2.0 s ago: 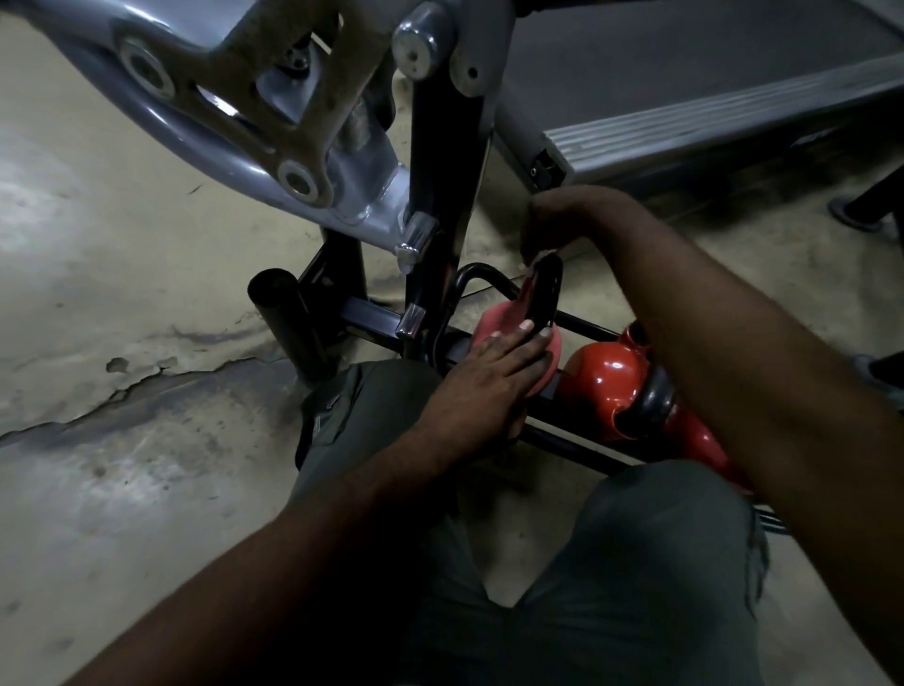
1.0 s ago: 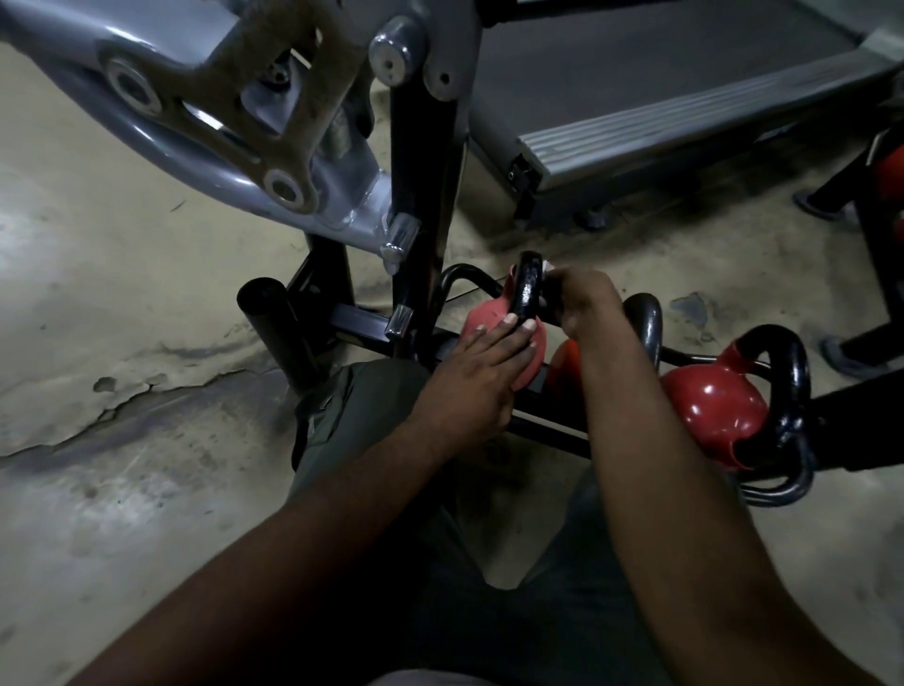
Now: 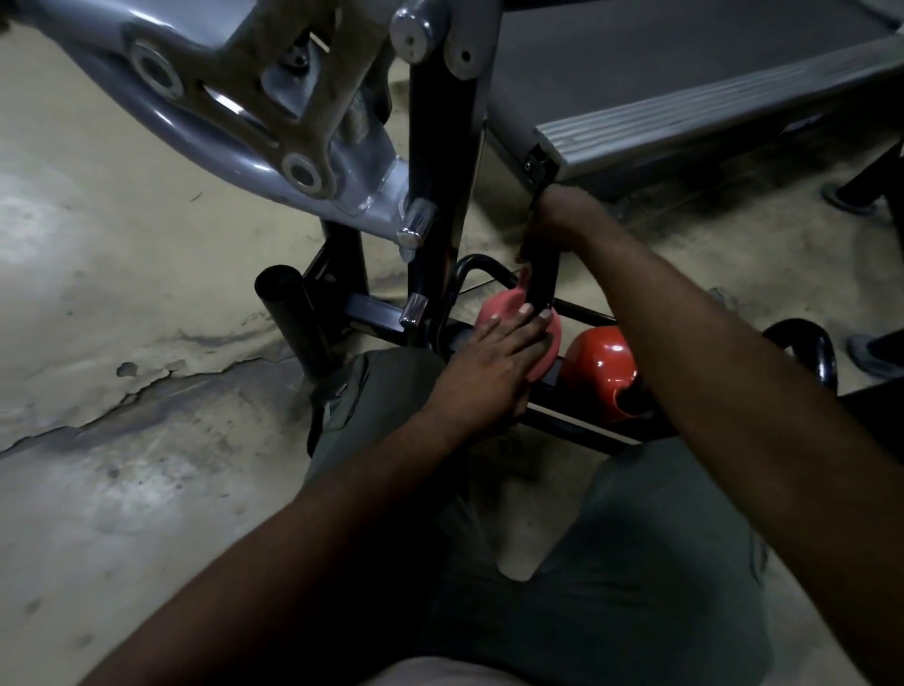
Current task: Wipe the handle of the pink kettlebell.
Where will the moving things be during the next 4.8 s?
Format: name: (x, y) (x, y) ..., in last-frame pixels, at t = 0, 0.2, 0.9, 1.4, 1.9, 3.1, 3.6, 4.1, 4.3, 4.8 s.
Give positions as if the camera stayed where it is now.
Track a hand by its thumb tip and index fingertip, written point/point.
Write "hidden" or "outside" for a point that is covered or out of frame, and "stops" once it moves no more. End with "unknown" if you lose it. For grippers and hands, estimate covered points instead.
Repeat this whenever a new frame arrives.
small white wipe: (556, 263) (554, 264) (544, 265) (563, 269) (557, 294) (539, 293) (520, 273) (537, 310) (557, 309) (532, 307)
left hand: (521, 384)/(546, 335) (516, 387)/(544, 336) (518, 386)/(547, 334) (520, 382)/(546, 336) (519, 394)/(542, 339) (504, 417)/(535, 366) (502, 433)/(534, 371) (505, 426)/(533, 367) (506, 423)/(537, 370) (494, 343)/(515, 304)
right hand: (519, 257)/(536, 235) (522, 255)/(523, 243) (538, 263)/(546, 265) (560, 277)/(546, 269) (557, 283)/(559, 292) (552, 297)/(524, 294) (517, 275)/(536, 258) (542, 310)/(552, 313) (555, 324)/(543, 319) (533, 306)/(544, 309)

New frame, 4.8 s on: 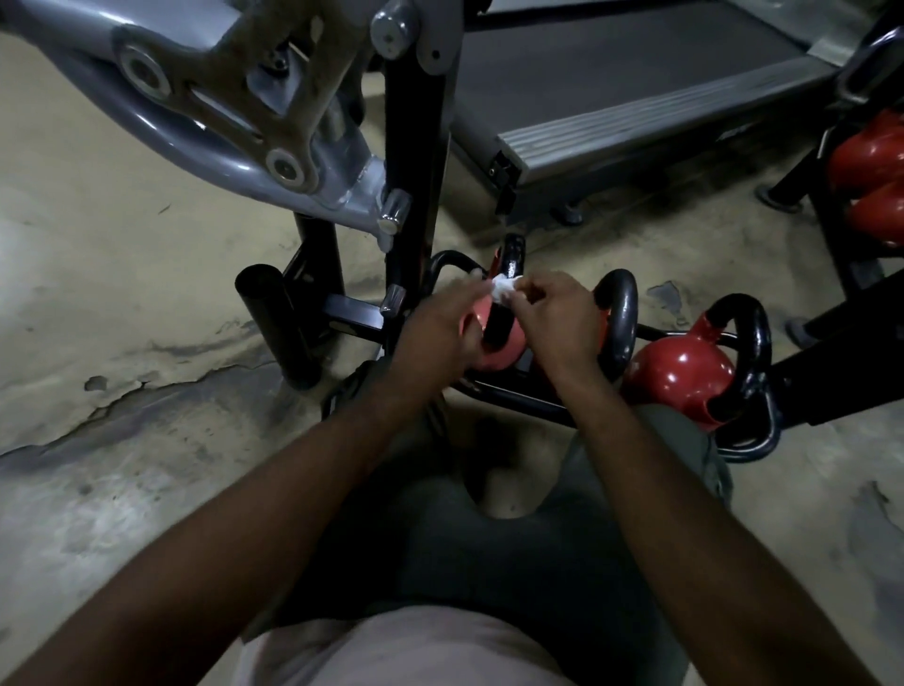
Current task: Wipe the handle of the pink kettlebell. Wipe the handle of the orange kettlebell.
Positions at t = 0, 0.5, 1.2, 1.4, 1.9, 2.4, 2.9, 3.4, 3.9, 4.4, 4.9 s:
small white wipe: (504, 289) (513, 292) (524, 296) (522, 311) (492, 330) (495, 325) (497, 319) (514, 333) (635, 330) (595, 349) (622, 377)
left hand: (472, 323)/(488, 286) (525, 250)/(523, 235) (523, 247)/(521, 235) (523, 248)/(521, 238) (521, 251)/(520, 239) (524, 249)/(521, 241) (523, 250)/(520, 237) (519, 247)/(520, 239) (636, 287)/(642, 273) (632, 296)/(639, 285) (633, 296)/(641, 285)
right hand: (504, 288)/(515, 290) (488, 301)/(490, 295) (519, 314)/(505, 302) (522, 327)/(504, 307) (489, 343)/(495, 338) (486, 327)/(492, 315) (508, 332)/(509, 325) (513, 332)/(515, 330) (647, 356)/(635, 330) (591, 380)/(591, 352) (619, 379)/(620, 369)

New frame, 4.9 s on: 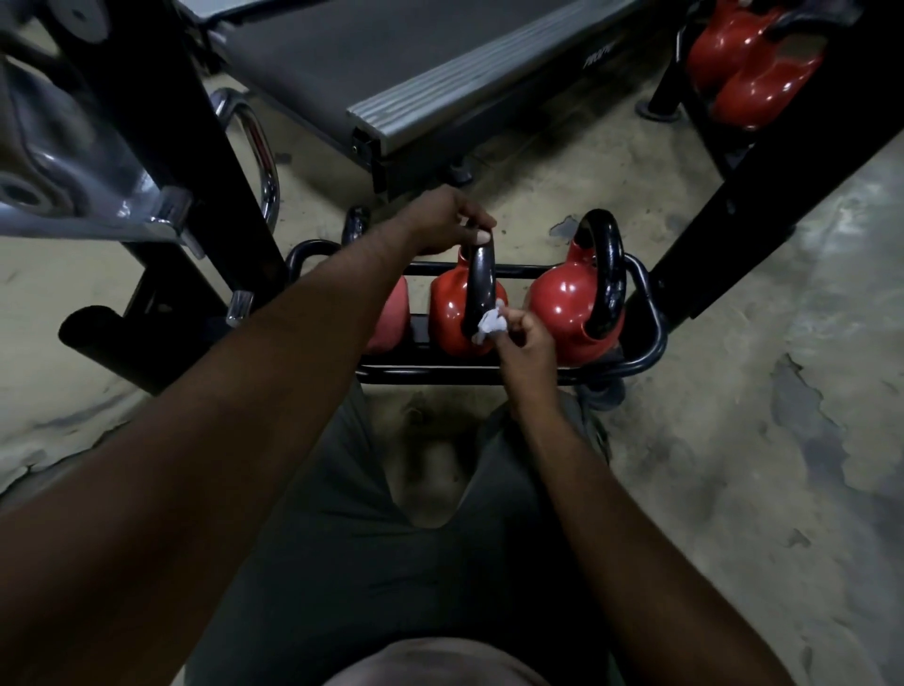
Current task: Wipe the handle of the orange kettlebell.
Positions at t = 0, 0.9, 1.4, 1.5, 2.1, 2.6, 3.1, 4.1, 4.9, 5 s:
small white wipe: (492, 322) (502, 307) (461, 306) (472, 286) (472, 270) (493, 234) (477, 210) (468, 220) (494, 228) (497, 229)
left hand: (484, 238)/(492, 225) (483, 239)/(491, 225) (483, 237)/(489, 224) (483, 240)/(489, 225) (469, 339)/(481, 325) (479, 313)/(487, 276) (483, 310)/(488, 273) stops
right hand: (488, 325)/(489, 315) (503, 311)/(498, 292) (461, 323)/(459, 302) (478, 293)/(475, 275) (470, 275)/(469, 258) (501, 240)/(488, 228) (478, 211)/(469, 206) (459, 222)/(470, 222) (491, 253)/(481, 249) (496, 247)/(487, 234)

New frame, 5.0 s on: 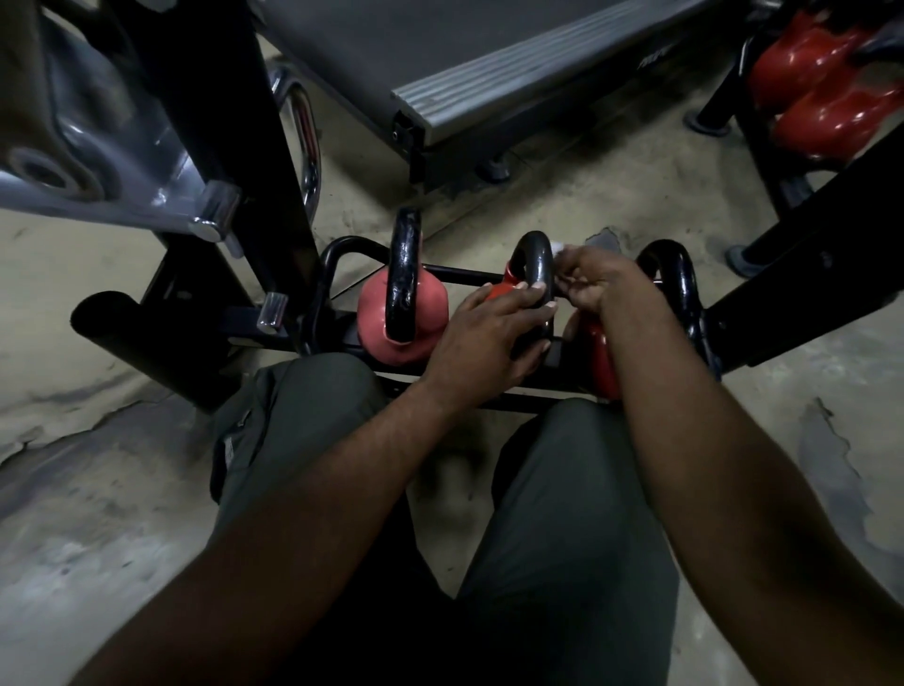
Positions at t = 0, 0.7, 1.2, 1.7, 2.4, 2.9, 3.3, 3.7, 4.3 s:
small white wipe: (557, 250) (518, 269) (516, 263) (520, 284) (547, 253) (556, 252) (551, 257) (509, 270) (569, 272)
left hand: (543, 342)/(550, 304) (542, 343)/(552, 306) (541, 342)/(550, 306) (533, 358)/(553, 326) (527, 364)/(551, 338) (533, 361)/(550, 340) (527, 366)/(550, 339) (533, 357)/(552, 334) (517, 377)/(551, 342)
right hand: (553, 270)/(545, 254) (517, 267)/(515, 250) (509, 264)/(511, 240) (512, 275)/(523, 258) (551, 257)/(559, 257) (560, 257)/(558, 253) (553, 258)/(549, 246) (545, 279)/(537, 273) (569, 257)/(582, 253)

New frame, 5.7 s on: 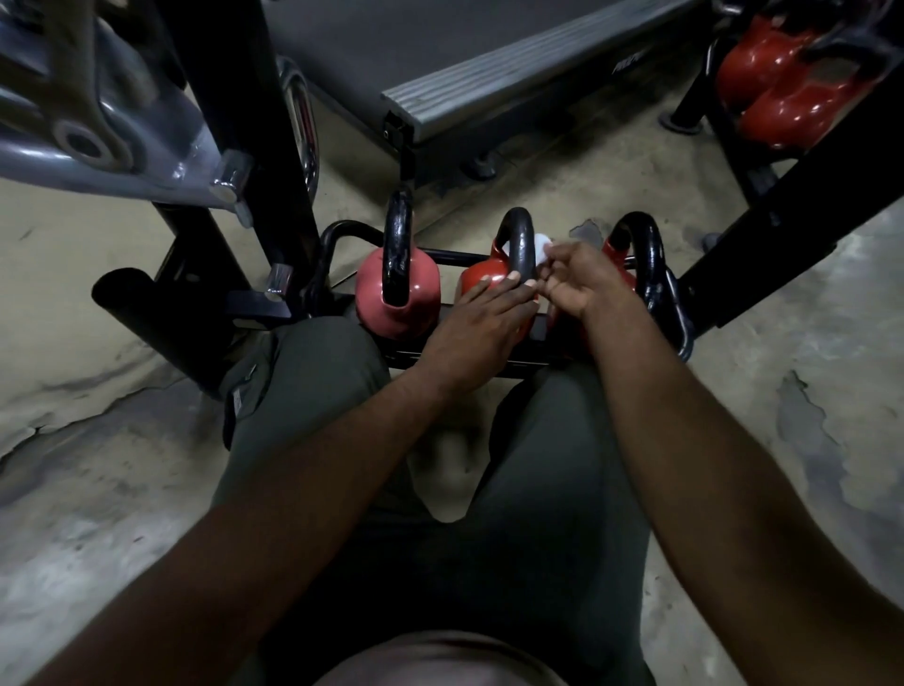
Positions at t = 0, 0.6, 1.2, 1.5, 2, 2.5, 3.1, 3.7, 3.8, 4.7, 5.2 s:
small white wipe: (541, 249) (524, 228) (521, 252) (520, 264) (529, 271) (544, 268) (520, 284) (507, 304) (505, 308) (537, 294) (533, 303)
left hand: (515, 328)/(534, 302) (498, 364)/(527, 310) (511, 368)/(534, 321) (508, 366)/(533, 316) (507, 367)/(535, 317) (508, 363)/(530, 323) (512, 234)/(511, 206) (534, 232)/(533, 217) stops
right hand: (544, 256)/(534, 247) (534, 229)/(531, 214) (499, 263)/(500, 259) (505, 268)/(504, 260) (541, 278)/(531, 266) (541, 286)/(538, 266) (527, 287)/(525, 275) (505, 302)/(501, 289) (517, 317)/(509, 306) (539, 302)/(539, 296) (502, 315)/(505, 302)

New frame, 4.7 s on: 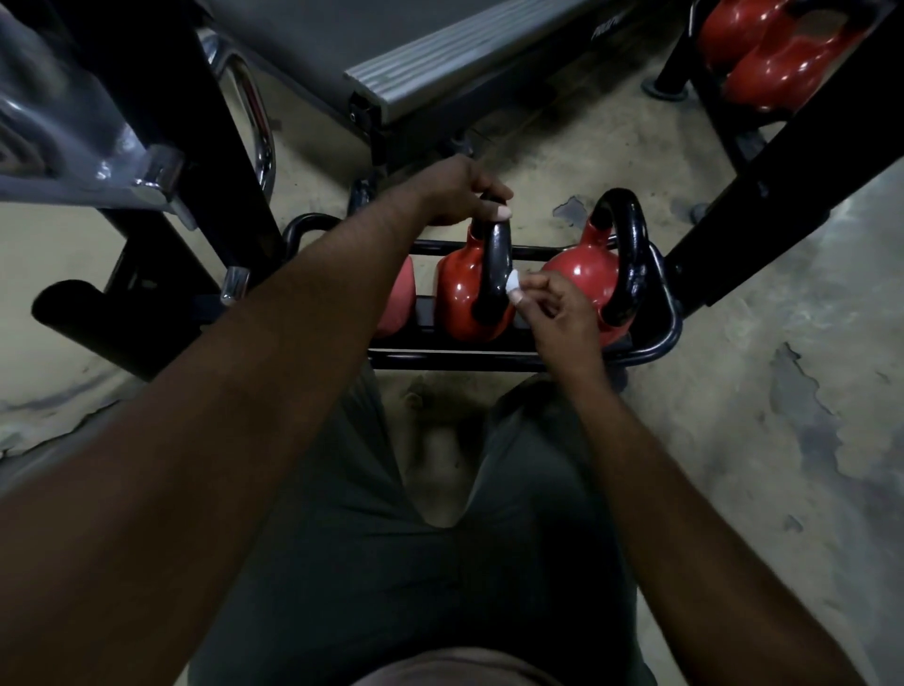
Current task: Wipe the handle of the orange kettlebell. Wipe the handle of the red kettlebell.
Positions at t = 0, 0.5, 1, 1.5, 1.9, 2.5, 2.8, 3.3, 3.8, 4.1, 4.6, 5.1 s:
small white wipe: (513, 284) (510, 294) (507, 304) (504, 314) (514, 280) (513, 295) (476, 283) (575, 288) (604, 291) (620, 293) (647, 296) (647, 261)
left hand: (507, 217)/(510, 199) (505, 216)/(506, 198) (506, 215)/(506, 196) (506, 215)/(507, 198) (505, 215)/(506, 199) (504, 214)/(507, 196) (506, 215)/(506, 198) (539, 203)/(541, 189) (643, 239)/(642, 213) (645, 240)/(644, 212) (641, 235)/(644, 208) (641, 229)/(644, 206)
right hand: (515, 293)/(516, 286) (477, 308)/(481, 295) (479, 321)/(480, 302) (507, 323)/(507, 316) (508, 282)/(495, 264) (516, 301)/(520, 284) (470, 281)/(480, 265) (582, 298)/(584, 292) (619, 316)/(609, 318) (610, 324)/(614, 319) (645, 309)/(642, 293) (652, 280)/(649, 271)

